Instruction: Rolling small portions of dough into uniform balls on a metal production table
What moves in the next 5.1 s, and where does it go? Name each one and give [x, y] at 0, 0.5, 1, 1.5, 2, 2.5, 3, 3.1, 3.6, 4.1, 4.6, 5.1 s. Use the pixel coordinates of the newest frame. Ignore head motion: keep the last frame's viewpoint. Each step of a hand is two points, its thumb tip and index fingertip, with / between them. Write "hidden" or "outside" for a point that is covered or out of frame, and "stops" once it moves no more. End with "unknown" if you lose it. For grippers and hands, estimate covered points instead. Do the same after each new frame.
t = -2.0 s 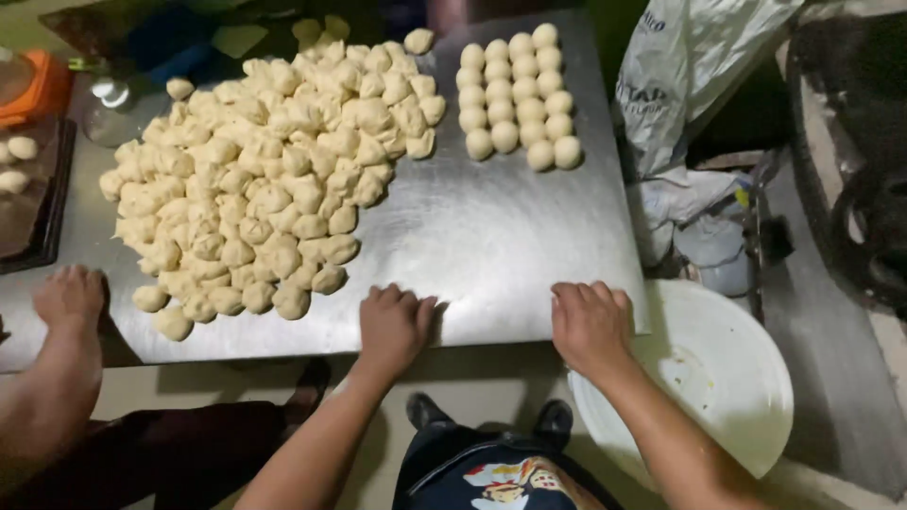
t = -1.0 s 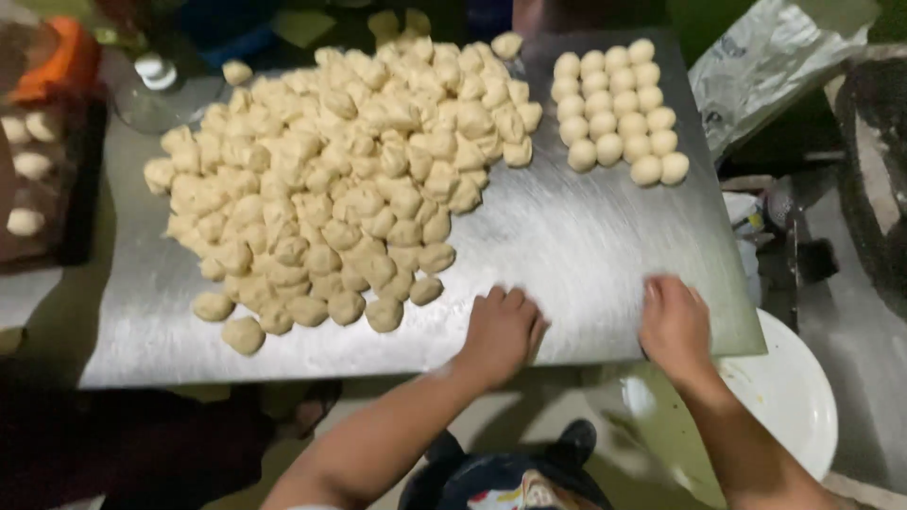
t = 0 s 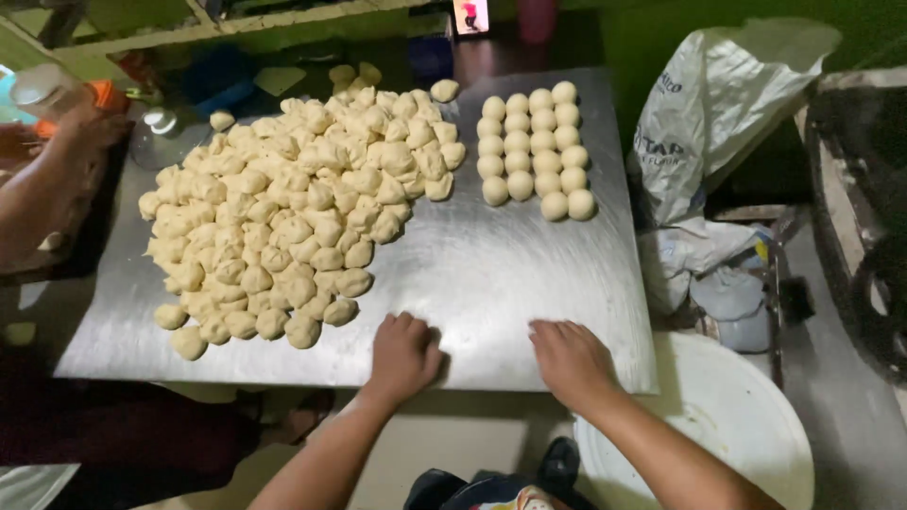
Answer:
small dough ball: hidden hidden [425, 347] [498, 207] [487, 221] stops
small dough ball: hidden hidden [531, 341] [523, 201] [514, 215] stops
small dough ball: hidden hidden hidden hidden [402, 169] [299, 301] hidden hidden hidden hidden hidden hidden
left hand: [435, 342]/[426, 344] [470, 290]/[461, 286] [406, 364]/[424, 329] [503, 222]/[484, 194] [391, 162]/[392, 156] [282, 344]/[283, 333] [454, 270]/[437, 272] [456, 294]/[436, 300] [465, 276]/[447, 287] [463, 301]/[450, 307] [456, 285]/[440, 296] [442, 273]/[428, 286]
right hand: [532, 333]/[531, 329] [498, 270]/[505, 268] [539, 361]/[527, 322] [518, 229]/[532, 191] [423, 199]/[420, 189] [557, 373]/[573, 366] [521, 263]/[539, 246] [521, 283]/[532, 282] [528, 272]/[542, 258] [552, 266]/[569, 271] [529, 254]/[544, 244] [513, 260]/[522, 244]

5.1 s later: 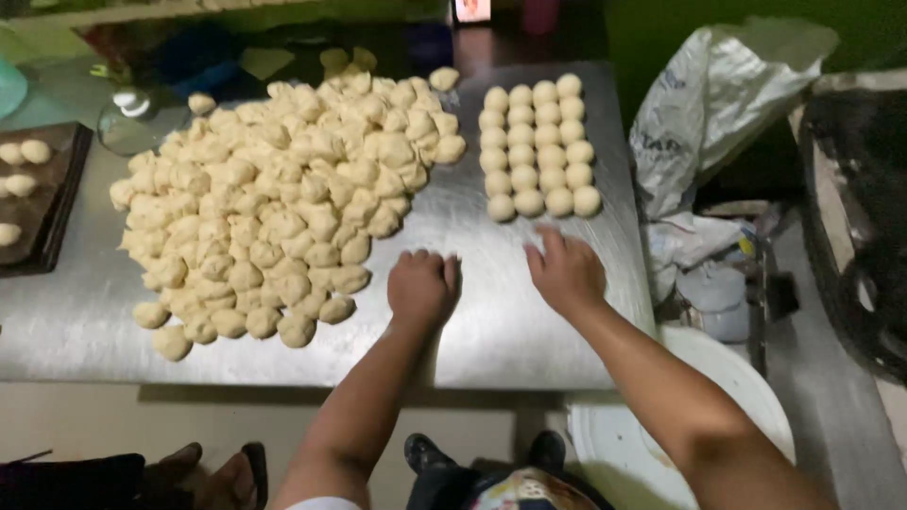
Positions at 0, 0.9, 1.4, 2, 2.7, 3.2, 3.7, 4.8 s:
small dough ball: hidden hidden [548, 309] [595, 224] [597, 232] stops
small dough ball: hidden hidden hidden hidden [420, 65] [380, 344] hidden hidden
small dough ball: hidden hidden hidden hidden [481, 292] [548, 353] hidden hidden
left hand: [455, 261]/[439, 274] [412, 336]/[412, 327] [454, 328]/[457, 297] [512, 201]/[513, 175] [400, 62]/[406, 62] [389, 338]/[381, 321] [466, 294]/[448, 294] [458, 286]/[440, 294]
right hand: [531, 248]/[540, 232] [543, 330]/[550, 321] [532, 318]/[540, 286] [575, 232]/[604, 201] [479, 302]/[478, 288] [538, 356]/[548, 350] [514, 282]/[531, 268] [494, 292]/[502, 278]

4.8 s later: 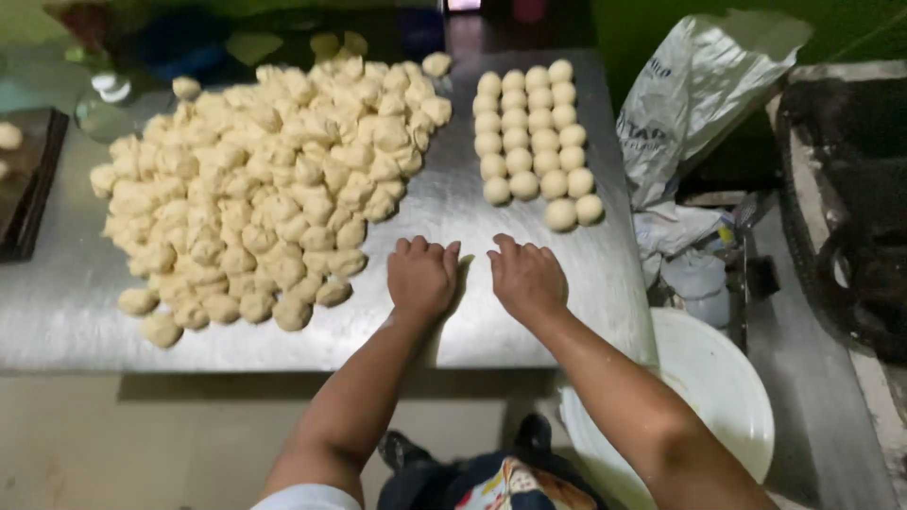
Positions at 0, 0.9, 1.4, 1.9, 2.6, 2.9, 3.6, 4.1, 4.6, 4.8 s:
small dough ball: hidden hidden hidden hidden hidden [431, 267] [502, 205] stops
small dough ball: hidden hidden hidden hidden [491, 288] [505, 274] [522, 229] [532, 199] stops
left hand: [457, 254]/[438, 264] [403, 293]/[392, 292] [452, 274]/[435, 280] [437, 254]/[427, 249] [424, 308]/[429, 288] [419, 279]/[422, 243] [317, 234]/[305, 215] [332, 306]/[334, 275] [387, 345]/[375, 328] [422, 272]/[403, 277]
right hand: [493, 260]/[500, 247] [536, 286]/[547, 269] [482, 262]/[488, 253] [475, 247]/[479, 234] [475, 298]/[481, 268] [499, 285]/[506, 259] [477, 213]/[485, 183] [345, 257]/[350, 245] [528, 308]/[535, 293] [494, 273]/[499, 256]

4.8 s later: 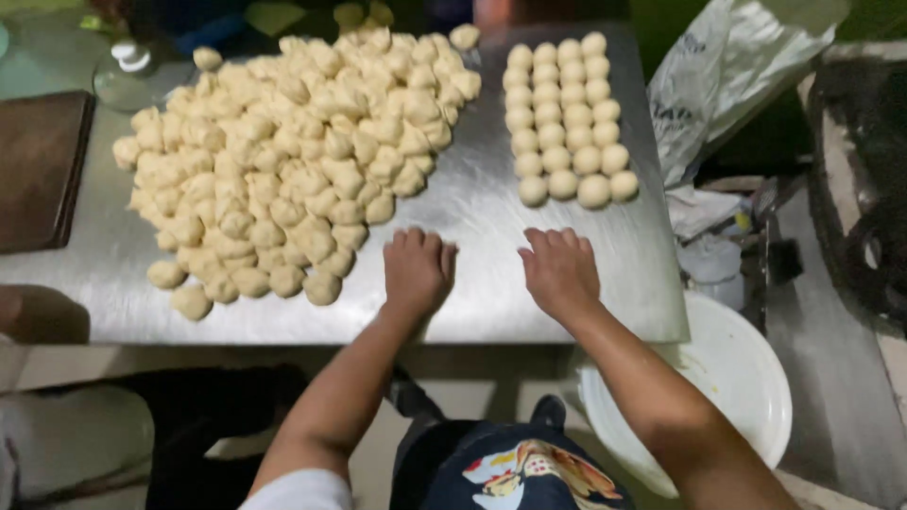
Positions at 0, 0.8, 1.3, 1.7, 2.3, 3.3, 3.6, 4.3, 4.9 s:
small dough ball: hidden hidden hidden hidden hidden hidden hidden [496, 289] [446, 316]
left hand: [455, 257]/[435, 262] [425, 304]/[409, 310] [414, 307]/[401, 307] [433, 283]/[417, 296] [430, 278]/[411, 298] [447, 227]/[430, 238] [422, 302]/[412, 296] [415, 327]/[422, 286] [397, 290]/[380, 254]
right hand: [525, 259]/[530, 242] [556, 320]/[557, 308] [556, 298]/[560, 285] [529, 271]/[527, 266] [523, 285]/[520, 273] [454, 230]/[461, 227] [510, 281]/[510, 271] [485, 306]/[482, 270] [452, 316]/[438, 296]

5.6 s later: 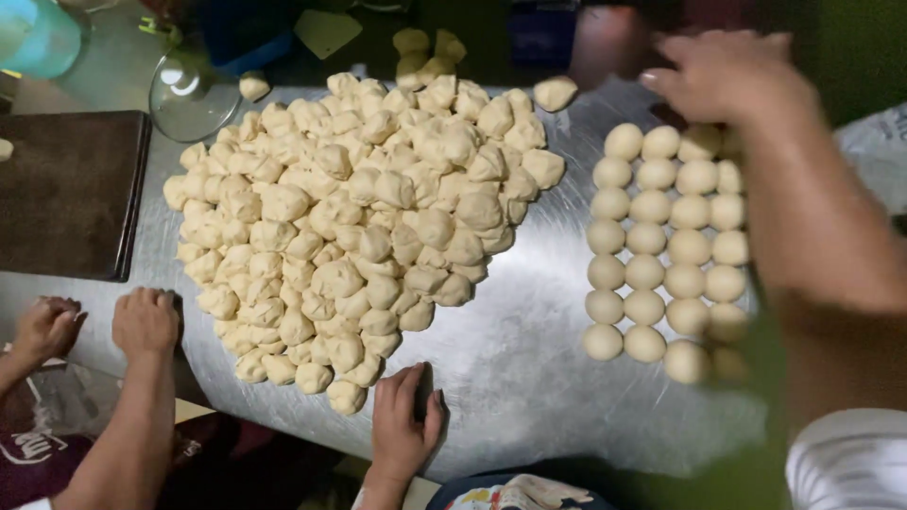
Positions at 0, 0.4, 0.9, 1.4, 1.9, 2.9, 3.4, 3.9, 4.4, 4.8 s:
small dough ball: [646, 242] [747, 111] stops
small dough ball: [554, 93] [519, 111] [391, 388] hidden hidden hidden hidden hidden hidden hidden
left hand: [437, 393]/[424, 364] [420, 395]/[413, 369] [382, 436]/[387, 373] [433, 445]/[422, 426] [445, 439]/[428, 433] [465, 410]/[449, 398] [464, 407]/[444, 405] [474, 404]/[465, 389] [479, 401]/[463, 395] [463, 424]/[443, 419]
right hand: [641, 84]/[656, 58] [509, 128]/[497, 101] [377, 435]/[375, 392] [530, 436]/[521, 394] [539, 453]/[536, 423] [516, 390]/[524, 375] [505, 400]/[515, 387] [520, 378]/[535, 373] [499, 392]/[508, 381] [512, 435]/[521, 425]

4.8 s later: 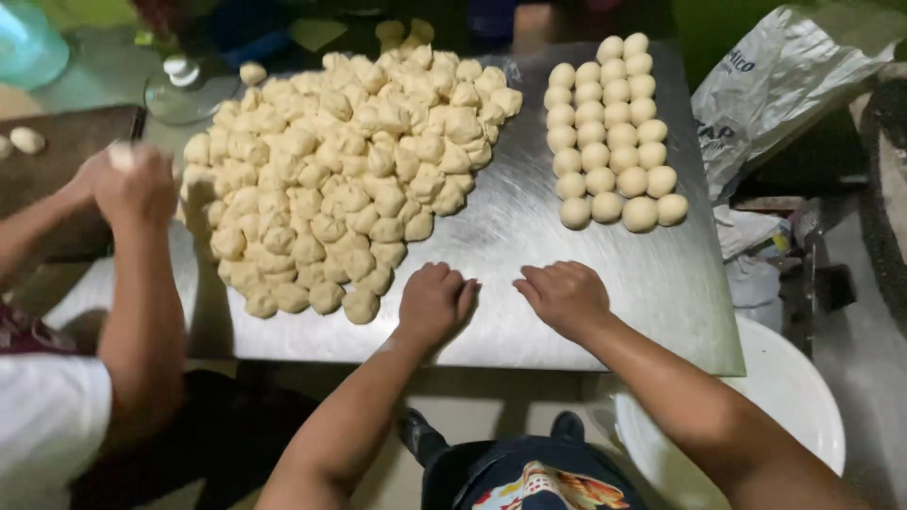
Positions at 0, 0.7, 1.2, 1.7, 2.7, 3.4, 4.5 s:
small dough ball: hidden hidden hidden hidden [423, 291] hidden [498, 57]
small dough ball: hidden hidden hidden hidden [471, 296] hidden [518, 53]
rough dough piece: hidden hidden hidden hidden hidden [491, 64] [515, 343]
rough dough piece: hidden hidden hidden hidden hidden [468, 55] [511, 369]
left hand: [475, 276]/[455, 284] [497, 272]/[482, 275] [488, 252]/[469, 262] [457, 278]/[452, 270] [454, 336]/[456, 263] [427, 277]/[407, 258] [465, 381]/[484, 325]
right hand: [518, 273]/[524, 267] [516, 249]/[525, 250] [509, 259]/[514, 259] [542, 282]/[549, 283] [482, 336]/[480, 285] [543, 30]/[558, 31] [518, 356]/[533, 338]

